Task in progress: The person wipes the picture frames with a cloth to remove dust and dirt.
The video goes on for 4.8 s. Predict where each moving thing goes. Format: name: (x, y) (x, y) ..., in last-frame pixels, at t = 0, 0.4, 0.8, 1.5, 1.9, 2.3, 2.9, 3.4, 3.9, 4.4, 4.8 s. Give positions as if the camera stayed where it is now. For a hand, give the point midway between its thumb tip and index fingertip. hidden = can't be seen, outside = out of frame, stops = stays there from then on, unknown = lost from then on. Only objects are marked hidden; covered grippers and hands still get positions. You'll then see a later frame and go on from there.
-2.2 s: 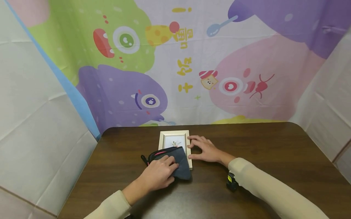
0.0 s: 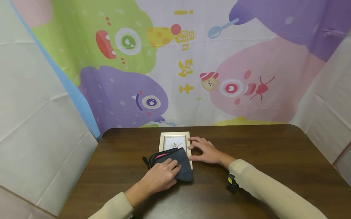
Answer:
dark gray cloth: (172, 164) (179, 164) (177, 166) (168, 168) (167, 173) (166, 176) (168, 175) (177, 174) (181, 174) (175, 175) (164, 176)
left hand: (176, 169) (185, 169) (183, 170) (169, 170) (168, 178) (165, 168) (167, 166) (176, 166) (180, 166) (171, 167) (160, 167)

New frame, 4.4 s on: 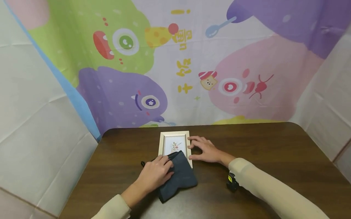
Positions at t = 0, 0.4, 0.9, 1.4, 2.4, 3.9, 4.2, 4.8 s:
dark gray cloth: (174, 175) (163, 175) (174, 175) (183, 174) (170, 172) (167, 159) (169, 150) (169, 139)
left hand: (171, 167) (160, 166) (172, 166) (181, 166) (175, 178) (170, 162) (171, 153) (171, 142)

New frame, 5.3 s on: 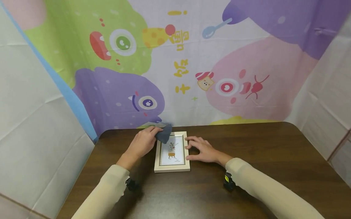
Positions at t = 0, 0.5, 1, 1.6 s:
dark gray cloth: (161, 132) (144, 132) (137, 141) (137, 151)
left hand: (158, 132) (141, 128) (136, 136) (140, 155)

